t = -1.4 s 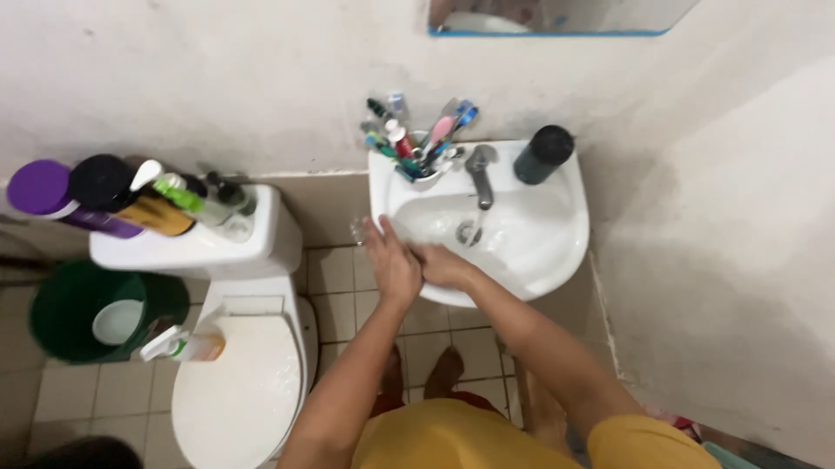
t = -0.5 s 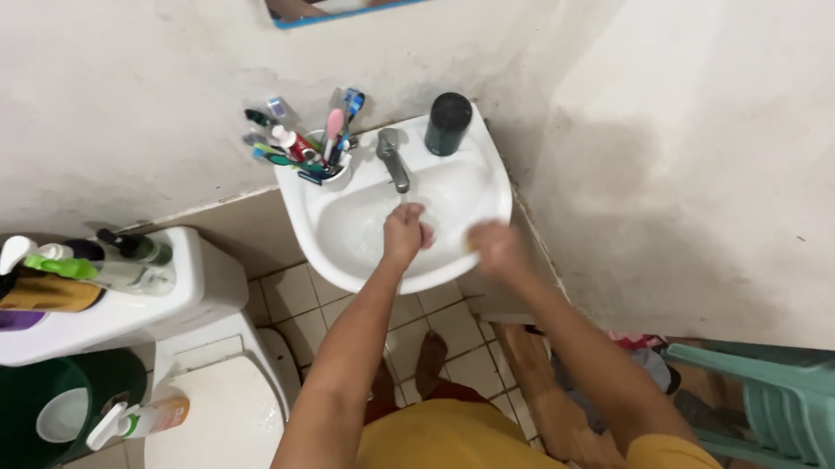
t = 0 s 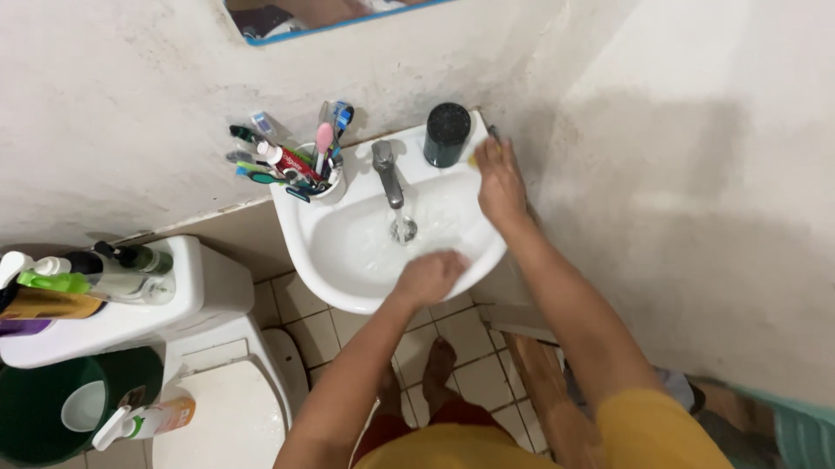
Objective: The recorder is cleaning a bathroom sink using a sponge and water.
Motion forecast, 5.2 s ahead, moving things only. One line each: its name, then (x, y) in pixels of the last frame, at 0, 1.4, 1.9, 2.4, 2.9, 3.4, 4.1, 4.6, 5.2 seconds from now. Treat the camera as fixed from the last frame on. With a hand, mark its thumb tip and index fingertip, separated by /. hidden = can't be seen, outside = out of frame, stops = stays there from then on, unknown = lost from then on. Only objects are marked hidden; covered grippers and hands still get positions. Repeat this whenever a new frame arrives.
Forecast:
yellow and green sponge: (475, 160) (417, 201) (415, 237) (414, 265) (402, 275) (388, 287) (278, 216) (355, 235) (449, 259)
left hand: (462, 259)/(457, 265) (418, 280)/(401, 303) (403, 285)/(397, 299) (405, 286)/(399, 299) (364, 281)/(362, 286) (310, 258)/(309, 250) (327, 279)/(341, 285) (353, 315)/(362, 318) (422, 329)/(377, 315)
right hand: (493, 174)/(479, 146) (428, 190)/(409, 173) (417, 250)/(407, 240) (413, 250)/(404, 227) (425, 282)/(439, 285) (399, 289)/(385, 290) (280, 230)/(270, 208) (338, 315)/(344, 309) (454, 261)/(439, 260)

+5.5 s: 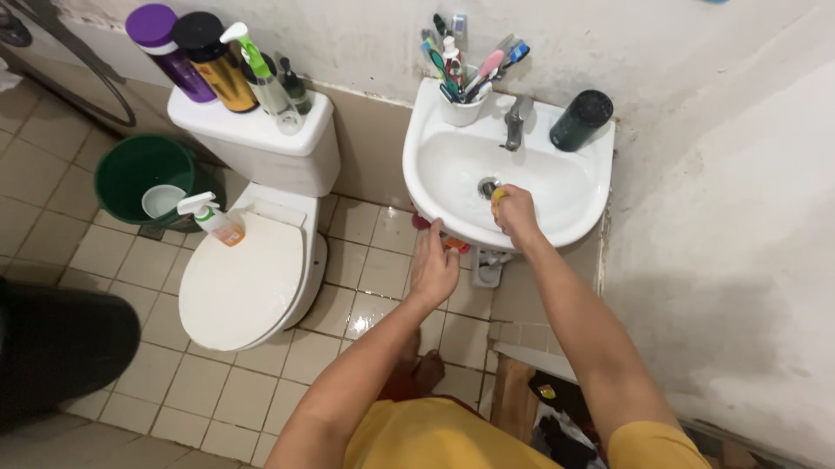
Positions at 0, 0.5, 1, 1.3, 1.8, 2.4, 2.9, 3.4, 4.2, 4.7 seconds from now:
yellow and green sponge: (497, 201) (490, 177) (484, 157) (503, 150) (484, 189) (467, 182) (454, 176) (473, 166) (510, 149) (508, 170)
metal faucet lever: (518, 113) (505, 106) (503, 91) stops
left hand: (454, 251)/(436, 219) (461, 216)/(467, 204) (478, 158)/(472, 150) (494, 158)/(489, 157) (480, 174)/(480, 166) (458, 188)/(452, 195) (461, 190)/(453, 200) (459, 192)/(451, 202) (484, 146)/(492, 162) (438, 195)/(431, 166)
right hand: (498, 203)/(492, 200) (512, 108)/(516, 89) (502, 149)/(492, 149) (494, 151)/(491, 145) (483, 175)/(477, 175) (457, 205)/(456, 197) (446, 211)/(445, 202) (503, 208)/(501, 190) (510, 140)/(516, 126) (503, 176)/(516, 152)

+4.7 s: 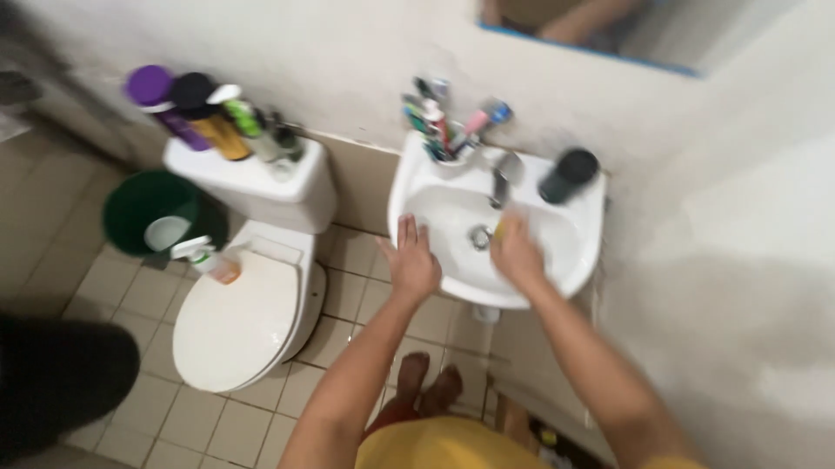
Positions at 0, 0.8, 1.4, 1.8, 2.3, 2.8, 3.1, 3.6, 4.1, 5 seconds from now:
yellow and green sponge: (500, 232) (409, 252) (414, 244) (467, 247) (539, 252) (489, 246) (463, 243) (428, 239) (439, 237) (451, 197)
left hand: (426, 256)/(420, 226) (384, 237)/(390, 242) (370, 226)/(368, 214) (439, 242)/(442, 231) (468, 292)/(449, 271) (474, 295)/(447, 274) (474, 293)/(447, 273) (438, 285)/(412, 256) (434, 283)/(410, 252) (419, 274)/(412, 247)
right hand: (494, 239)/(508, 214) (419, 277)/(399, 253) (419, 251)/(416, 236) (439, 265)/(444, 265) (550, 261)/(538, 248) (476, 271)/(474, 273) (519, 255)/(519, 251) (431, 255)/(429, 246) (443, 237)/(446, 228) (447, 194)/(461, 193)

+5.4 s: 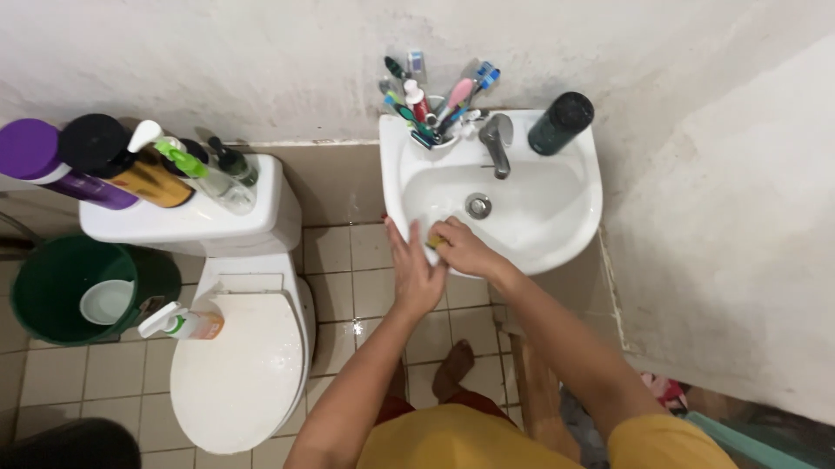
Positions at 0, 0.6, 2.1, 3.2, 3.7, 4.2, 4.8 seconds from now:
yellow and green sponge: (437, 241) (521, 189) hidden (453, 181) hidden hidden hidden
left hand: (440, 256)/(412, 222) (482, 255)/(476, 246) (475, 228)/(467, 195) (410, 212)/(375, 185) (397, 204)/(379, 184) (443, 233)/(435, 237) (462, 227)/(468, 212)
right hand: (438, 244)/(432, 241) (531, 158)/(541, 140) (501, 205)/(483, 193) (456, 177)/(474, 172) (458, 253)/(462, 236) (476, 196)/(476, 193) (490, 225)/(472, 211)

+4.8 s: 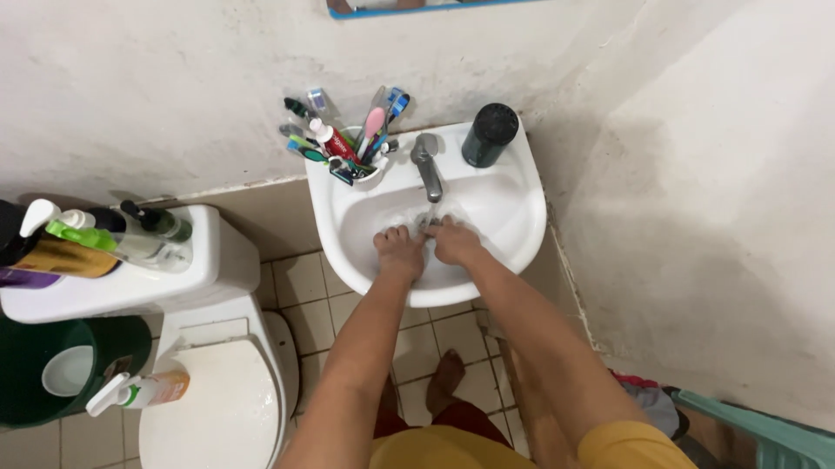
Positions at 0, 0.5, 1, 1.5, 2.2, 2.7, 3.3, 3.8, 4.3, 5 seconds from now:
yellow and green sponge: hidden hidden (421, 280) (435, 274) (417, 227) (429, 230) (451, 224) (449, 229) (447, 233) (437, 231)
left hand: (415, 253)/(420, 236) (436, 230)/(431, 214) (399, 259)/(395, 269) (353, 254)/(320, 231) (355, 264)/(315, 237) (388, 260)/(379, 240) (425, 255)/(431, 225) (427, 244)/(420, 226) (427, 246)/(429, 227) (441, 230)/(434, 238)
right hand: (443, 247)/(424, 235) (441, 222)/(440, 213) (443, 285)/(425, 273) (442, 276)/(443, 260) (428, 222)/(427, 210) (437, 213)/(428, 209) (451, 193)/(451, 195) (435, 229)/(429, 231) (441, 226)/(443, 218) (460, 240)/(454, 222)

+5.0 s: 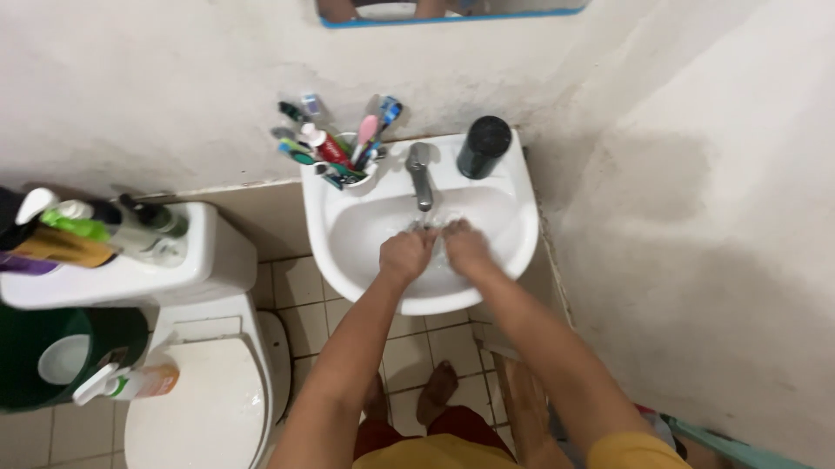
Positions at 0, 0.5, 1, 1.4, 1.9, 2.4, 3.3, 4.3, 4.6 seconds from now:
yellow and green sponge: (430, 235) (424, 233) (398, 238) (367, 244) hidden hidden (431, 270) (439, 230) (418, 228)
left hand: (433, 235)/(427, 242) (366, 267)/(352, 233) (376, 264)/(376, 245) (322, 256)/(343, 259) (306, 268)/(329, 254) (372, 289)/(367, 281) (371, 284)/(363, 283) (428, 250)/(417, 253) (419, 227)/(402, 208)
right hand: (453, 245)/(447, 227) (418, 233)/(421, 235) (439, 194)/(426, 153) (368, 258)/(375, 231) (340, 272)/(339, 241) (430, 261)/(438, 231) (432, 280)/(435, 266) (447, 208)/(438, 213) (430, 210)/(420, 210)

